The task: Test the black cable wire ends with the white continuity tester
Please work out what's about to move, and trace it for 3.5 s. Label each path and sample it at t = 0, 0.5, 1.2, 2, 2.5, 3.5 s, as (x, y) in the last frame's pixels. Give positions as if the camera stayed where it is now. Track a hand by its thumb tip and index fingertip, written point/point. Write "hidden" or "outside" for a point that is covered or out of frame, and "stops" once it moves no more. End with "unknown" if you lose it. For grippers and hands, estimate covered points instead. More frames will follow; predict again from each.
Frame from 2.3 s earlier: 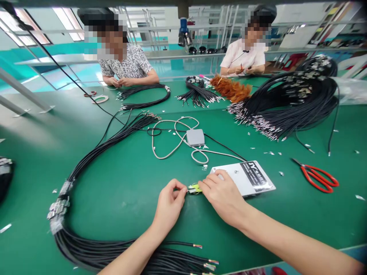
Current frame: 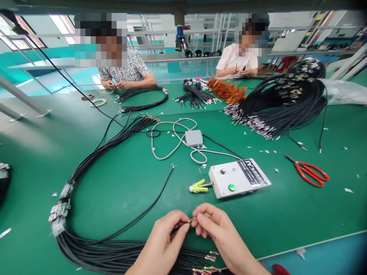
black cable with stripped ends: (181, 225) (179, 222) (180, 220) (179, 202) (180, 192) (182, 191)
left hand: (190, 222)/(193, 232) (189, 219)/(190, 230) (188, 215)/(189, 223) (187, 196)/(187, 205) (186, 187)/(186, 194) (187, 186)/(188, 193)
right hand: (196, 213)/(194, 217) (193, 217)/(191, 221) (187, 216)/(192, 225) (205, 188)/(201, 184) (204, 183)/(205, 189) (218, 189)/(212, 180)

